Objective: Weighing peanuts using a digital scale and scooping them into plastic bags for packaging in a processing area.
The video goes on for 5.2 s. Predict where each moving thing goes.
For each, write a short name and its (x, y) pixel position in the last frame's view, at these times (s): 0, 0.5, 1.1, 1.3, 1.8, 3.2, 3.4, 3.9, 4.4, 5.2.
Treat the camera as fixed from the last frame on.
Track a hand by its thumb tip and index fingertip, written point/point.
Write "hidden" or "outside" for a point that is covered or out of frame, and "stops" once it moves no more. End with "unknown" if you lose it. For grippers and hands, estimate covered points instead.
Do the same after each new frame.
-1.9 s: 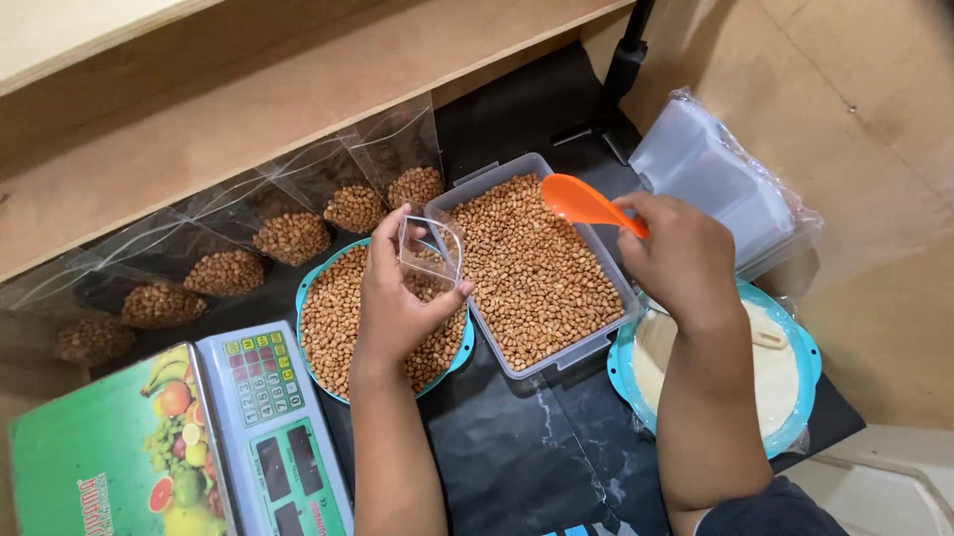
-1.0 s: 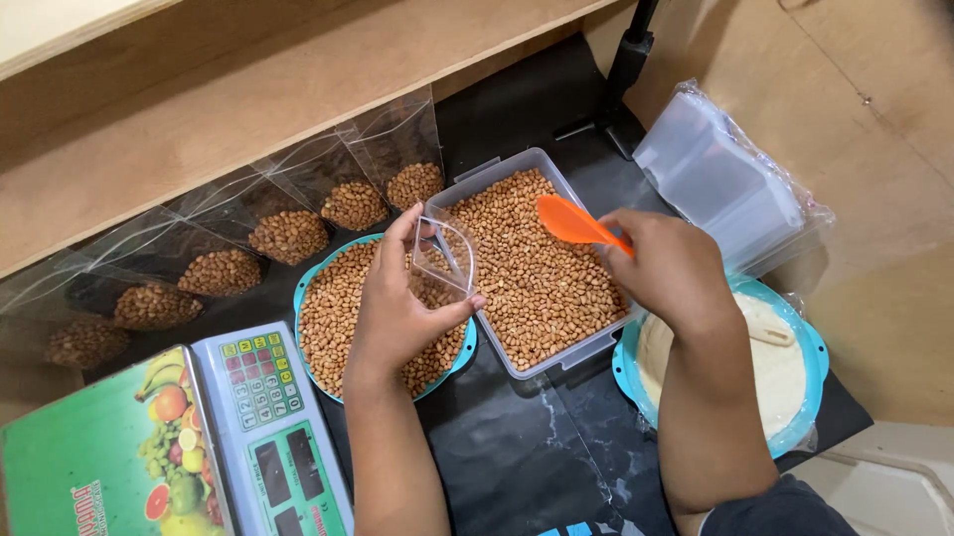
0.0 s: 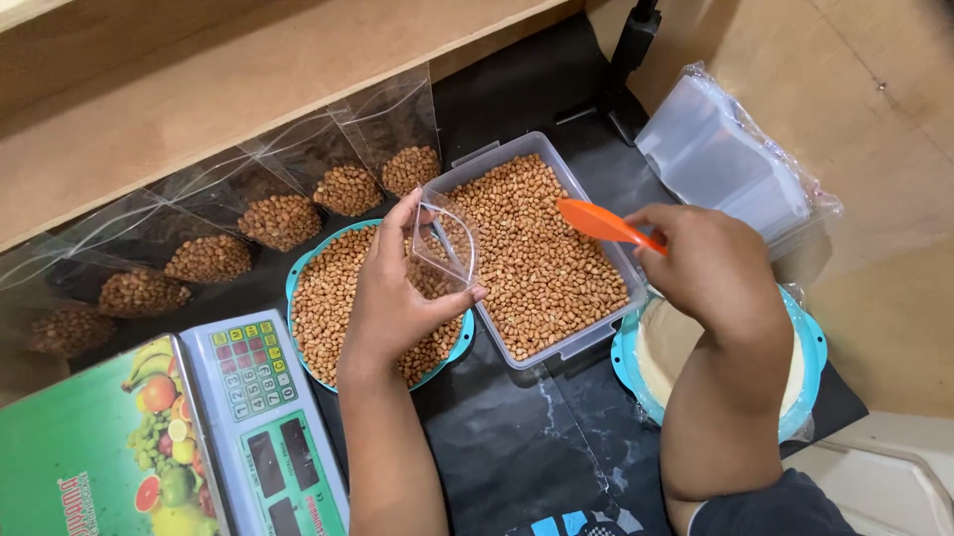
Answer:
orange plastic scoop: (605, 225) (594, 300) (600, 222) (590, 243) (544, 269) (576, 195) (563, 198) (553, 203) (553, 200) (558, 191)
clear zip bag for peanuts: (443, 250) (442, 251) (438, 250) (439, 249) (439, 253) (490, 239) stops
left hand: (489, 296)/(417, 190) (485, 295)/(418, 189) (485, 295)/(413, 187) (486, 294)/(414, 187) (486, 299)/(415, 189) (532, 284)/(457, 185) stops
right hand: (642, 252)/(632, 224) (644, 291)/(633, 276) (645, 239)/(635, 219) (635, 256)/(623, 238) (583, 271)/(577, 264) (624, 222)/(624, 198) (607, 228)/(602, 204) (591, 234)/(591, 203) (590, 233)/(591, 202) (599, 224)/(602, 193)

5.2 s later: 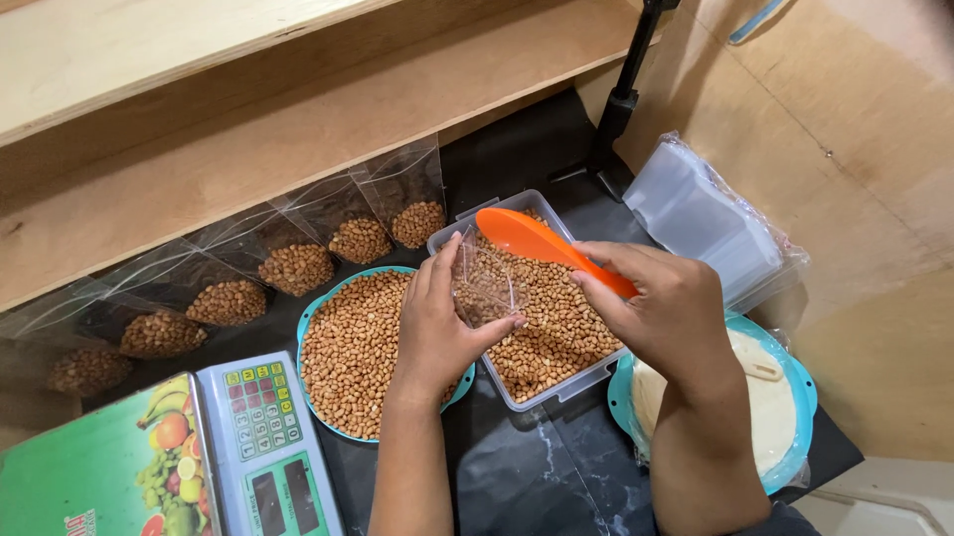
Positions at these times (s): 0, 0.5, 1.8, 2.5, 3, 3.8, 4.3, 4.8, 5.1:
orange plastic scoop: (544, 243) (563, 230) (581, 282) (533, 305) (527, 313) (568, 239) (530, 249) stops
clear zip bag for peanuts: (486, 284) (484, 284) (458, 295) (459, 293) (456, 294) (479, 297) stops
left hand: (522, 323)/(457, 232) (524, 325)/(456, 233) (498, 339)/(430, 239) (497, 338)/(430, 239) (495, 338)/(429, 239) (517, 343)/(454, 244) (518, 336)/(452, 243) stops
right hand: (581, 272)/(582, 245) (594, 261)/(602, 232) (619, 291)/(613, 278) (565, 306)/(558, 297) (561, 312)/(556, 303) (616, 256)/(621, 242) (572, 272)/(579, 260) stops

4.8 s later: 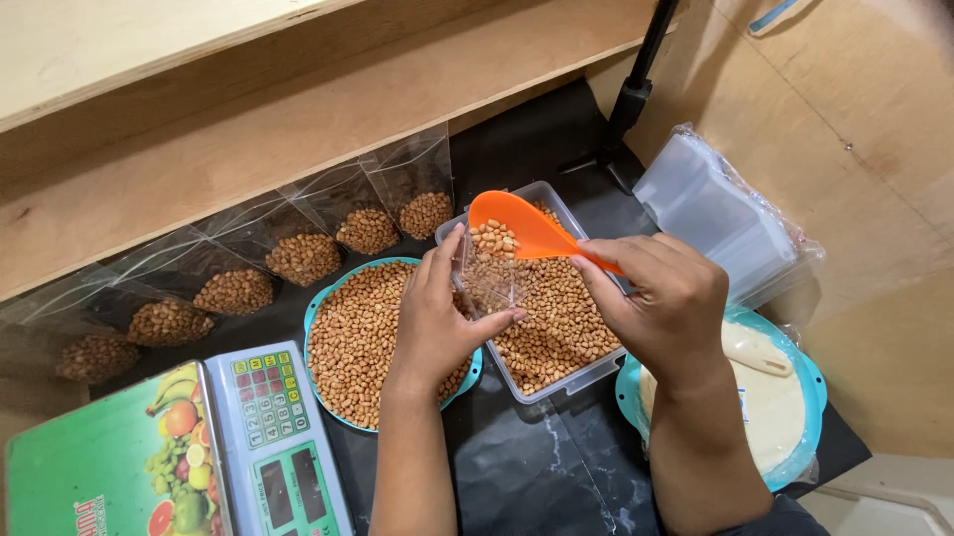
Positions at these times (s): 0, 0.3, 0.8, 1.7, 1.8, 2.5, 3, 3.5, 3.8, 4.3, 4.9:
orange plastic scoop: (537, 234) (535, 232) (534, 234) (582, 292) (582, 291) (567, 298) stops
clear zip bag for peanuts: (487, 278) (488, 278) (485, 277) (452, 275) (449, 271) (470, 299) (481, 322) (514, 332) (521, 292) (503, 277) (495, 275)
left hand: (525, 320)/(460, 226) (526, 321)/(461, 226) (529, 319)/(462, 225) (486, 299)/(427, 219) (484, 299)/(422, 218) (502, 332)/(451, 227) (498, 374)/(453, 240) (553, 404)/(490, 257) (490, 404)/(432, 335) (533, 376)/(479, 325) (484, 347)/(473, 308)
right hand: (579, 259)/(586, 245) (579, 259)/(587, 244) (585, 262)/(590, 253) (624, 293)/(616, 280) (624, 294)/(616, 276) (535, 375)/(534, 232) (502, 416)/(484, 264) (508, 416)/(502, 303) (511, 384)/(516, 286) (501, 368)/(507, 276) (522, 338)/(510, 283)

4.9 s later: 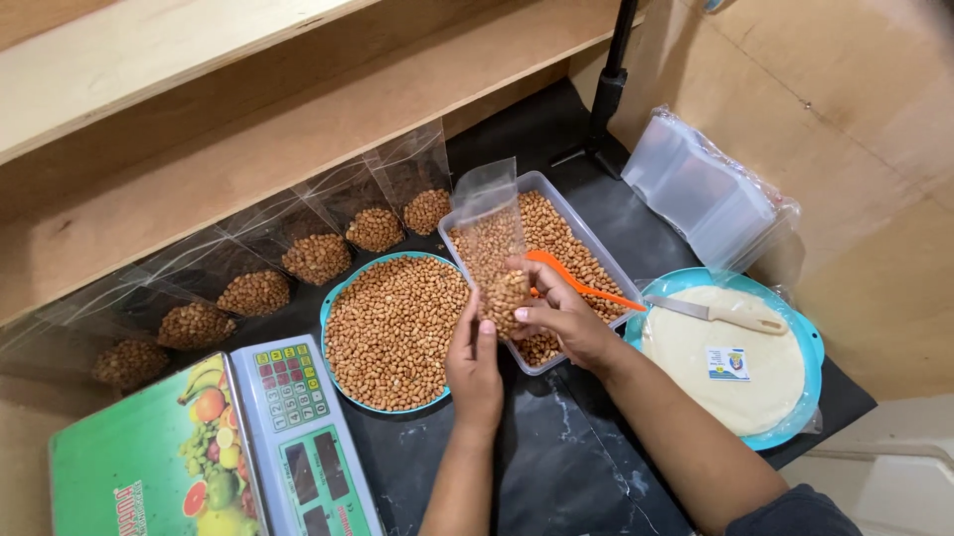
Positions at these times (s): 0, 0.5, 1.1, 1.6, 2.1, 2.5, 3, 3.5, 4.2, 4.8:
clear zip bag for peanuts: (493, 256) (474, 258) (467, 255) (465, 255) (469, 255) (472, 256) (474, 257) stops
left hand: (487, 322)/(476, 289) (505, 331)/(474, 288) (491, 328)/(468, 289) (484, 327)/(469, 291) (488, 327)/(471, 293) (487, 328)/(471, 292) (489, 329)/(475, 295) (484, 328)/(474, 300) stops
right hand: (521, 311)/(508, 265) (510, 328)/(501, 276) (505, 325)/(498, 282) (505, 323)/(500, 284) (504, 321)/(497, 285) (504, 323)/(499, 289) (506, 324)/(498, 289) (506, 322)/(499, 287) stops

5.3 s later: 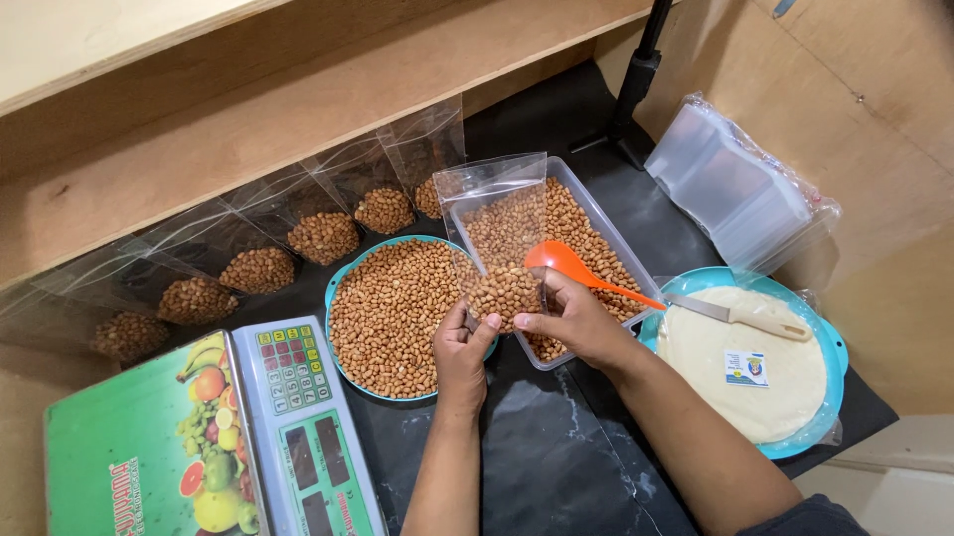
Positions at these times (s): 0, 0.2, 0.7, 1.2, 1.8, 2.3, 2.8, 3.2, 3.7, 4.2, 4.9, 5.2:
clear zip bag for peanuts: (498, 244) (496, 243) (496, 243) (496, 242) (497, 242) (499, 242) (498, 242) (500, 242) (534, 223) (550, 218) (540, 221) (538, 221)
left hand: (495, 317)/(487, 288) (495, 316)/(486, 286) (494, 315)/(486, 289) (494, 315)/(488, 288) (497, 318)/(487, 290) (497, 316)/(490, 292) (496, 316)/(487, 288) (495, 317)/(487, 294) (482, 309)/(475, 287) (495, 307)/(498, 304) stops
right hand: (519, 320)/(517, 274) (518, 320)/(518, 273) (518, 320)/(517, 273) (519, 320)/(519, 273) (517, 319)/(516, 274) (517, 319)/(516, 274) (516, 319)/(516, 274) (516, 324)/(521, 274) (528, 303)/(535, 248) (534, 292)/(540, 244) (529, 300)/(538, 245) (528, 303)/(538, 244)

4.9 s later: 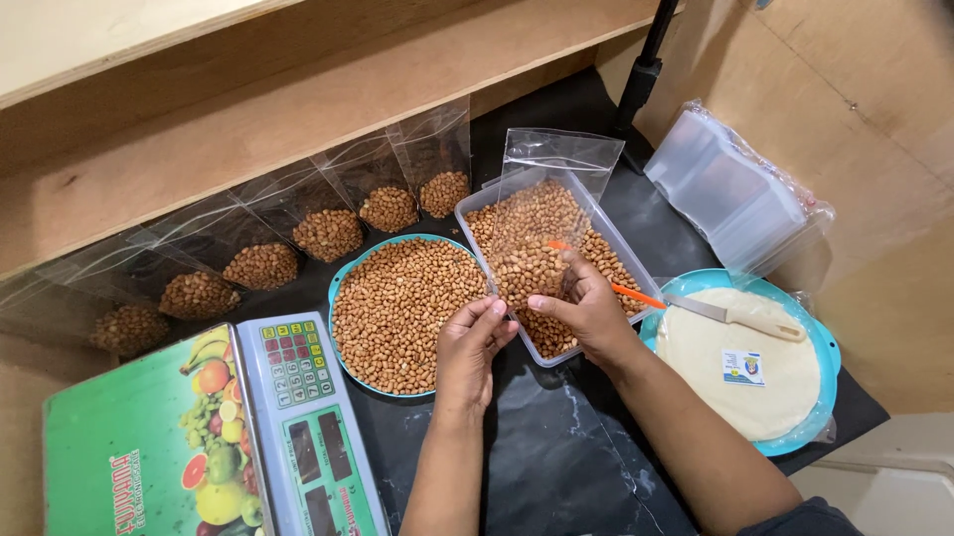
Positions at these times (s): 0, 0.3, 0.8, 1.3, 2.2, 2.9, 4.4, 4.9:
clear zip bag for peanuts: (544, 223) (542, 224) (542, 226) (547, 223) (544, 226) (543, 225) (488, 251) (494, 250)
left hand: (496, 306)/(500, 302) (495, 308)/(498, 303) (495, 310)/(496, 303) (494, 311)/(497, 300) (492, 311)/(493, 302) (496, 312)/(491, 301) (511, 317)/(495, 281) (515, 320)/(496, 282)
right hand: (533, 301)/(542, 247) (532, 303)/(542, 247) (530, 305)/(542, 245) (534, 302)/(544, 245) (530, 307)/(540, 250) (530, 308)/(539, 247) (524, 329)/(520, 278) (529, 323)/(520, 291)

